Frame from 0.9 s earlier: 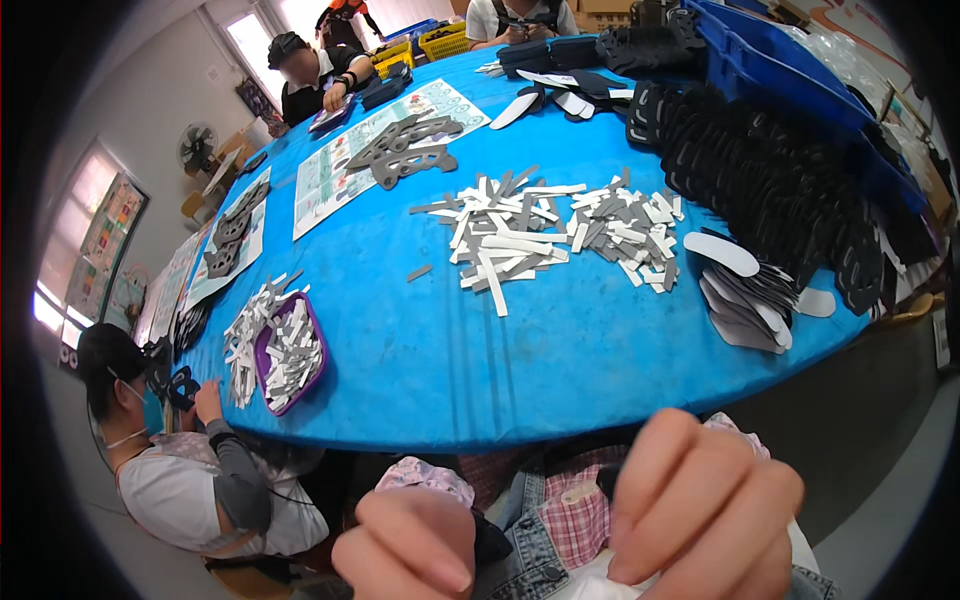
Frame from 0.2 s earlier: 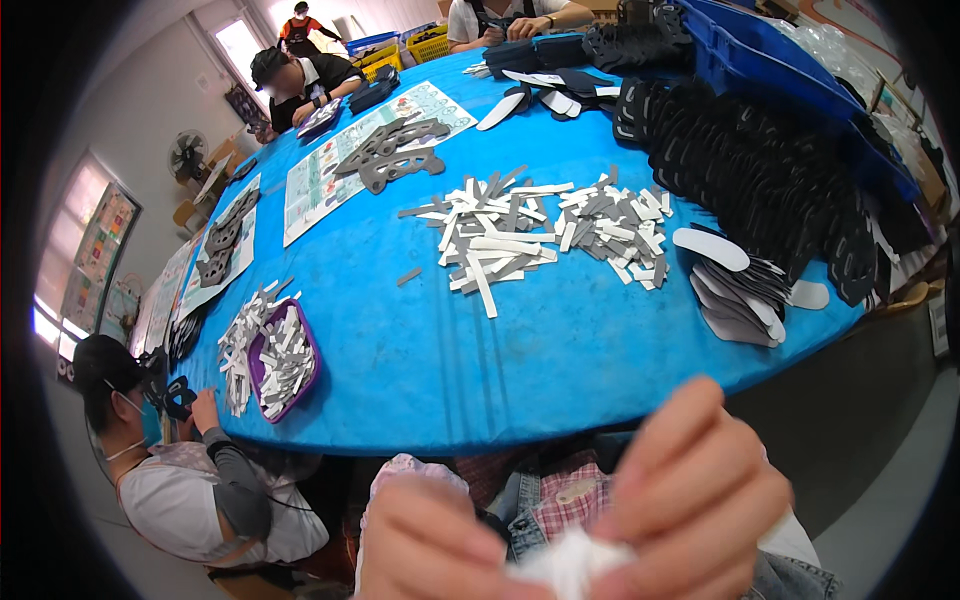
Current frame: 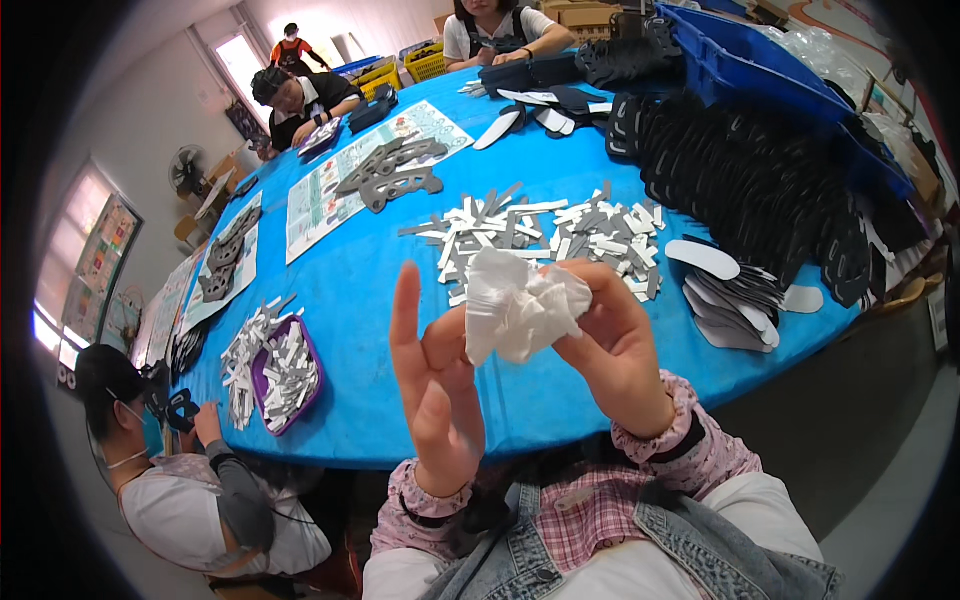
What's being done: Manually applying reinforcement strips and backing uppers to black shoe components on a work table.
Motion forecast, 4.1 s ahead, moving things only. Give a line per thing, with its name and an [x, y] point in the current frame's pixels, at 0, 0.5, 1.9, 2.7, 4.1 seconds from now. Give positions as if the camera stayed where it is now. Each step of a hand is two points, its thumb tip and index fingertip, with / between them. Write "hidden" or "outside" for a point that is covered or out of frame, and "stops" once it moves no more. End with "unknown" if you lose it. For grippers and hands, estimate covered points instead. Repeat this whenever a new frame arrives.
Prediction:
crumpled white tissue: [522, 306] [535, 316] hidden [516, 313] [777, 297]
left hand: [433, 394]/[398, 272] [512, 364]/[461, 300] outside [506, 333]/[515, 271] unknown
right hand: [547, 343]/[547, 281] [550, 338]/[541, 282] outside [548, 314]/[536, 289] [794, 293]/[755, 300]

